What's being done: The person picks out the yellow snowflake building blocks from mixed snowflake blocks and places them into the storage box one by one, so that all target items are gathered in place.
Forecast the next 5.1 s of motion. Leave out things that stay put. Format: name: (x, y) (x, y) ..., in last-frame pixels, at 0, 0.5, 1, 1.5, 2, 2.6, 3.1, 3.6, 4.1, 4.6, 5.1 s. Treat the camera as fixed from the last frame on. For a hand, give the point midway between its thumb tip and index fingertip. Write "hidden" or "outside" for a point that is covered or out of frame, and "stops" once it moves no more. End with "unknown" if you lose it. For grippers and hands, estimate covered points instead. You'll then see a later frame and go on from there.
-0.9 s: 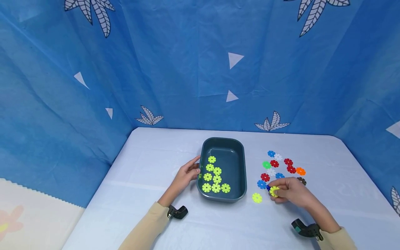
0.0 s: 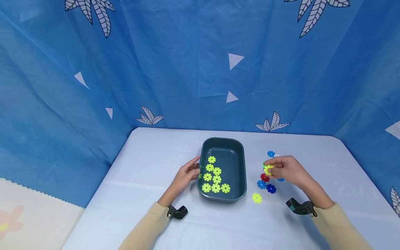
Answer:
yellow snowflake block: (268, 169) (256, 157) (238, 149) (225, 151) (221, 153) (221, 158) (218, 160) stops
right hand: (268, 170) (254, 157) (237, 148) (223, 148) (220, 151) (220, 156) stops

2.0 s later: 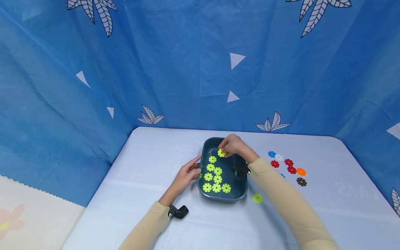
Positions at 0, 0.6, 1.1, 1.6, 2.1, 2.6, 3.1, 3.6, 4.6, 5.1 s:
yellow snowflake block: (222, 153) (222, 158) (219, 159) stops
right hand: (220, 151) (220, 156) (218, 157) (219, 159) (219, 160) (219, 160) (220, 158) (225, 152) (265, 163) (278, 175)

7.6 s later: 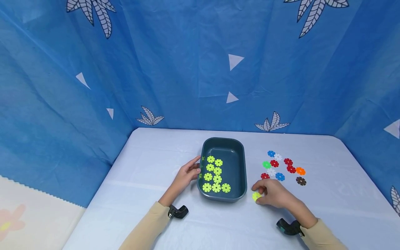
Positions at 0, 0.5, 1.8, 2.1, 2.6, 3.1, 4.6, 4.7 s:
yellow snowflake block: (257, 197) (258, 197) (262, 192) (265, 190) (267, 190) (268, 186) (269, 168) (269, 167)
right hand: (255, 200) (257, 201) (257, 197) (259, 194) (264, 191) (265, 188) (269, 169) (269, 168)

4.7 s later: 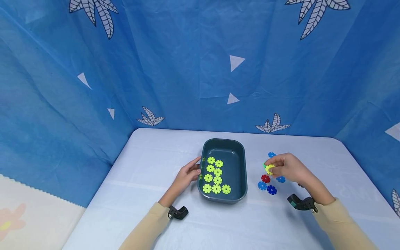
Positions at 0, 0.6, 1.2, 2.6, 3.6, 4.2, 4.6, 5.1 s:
yellow snowflake block: (269, 169) (258, 155) (239, 147) (218, 154) (219, 155) stops
right hand: (269, 170) (255, 154) (237, 145) (218, 152) stops

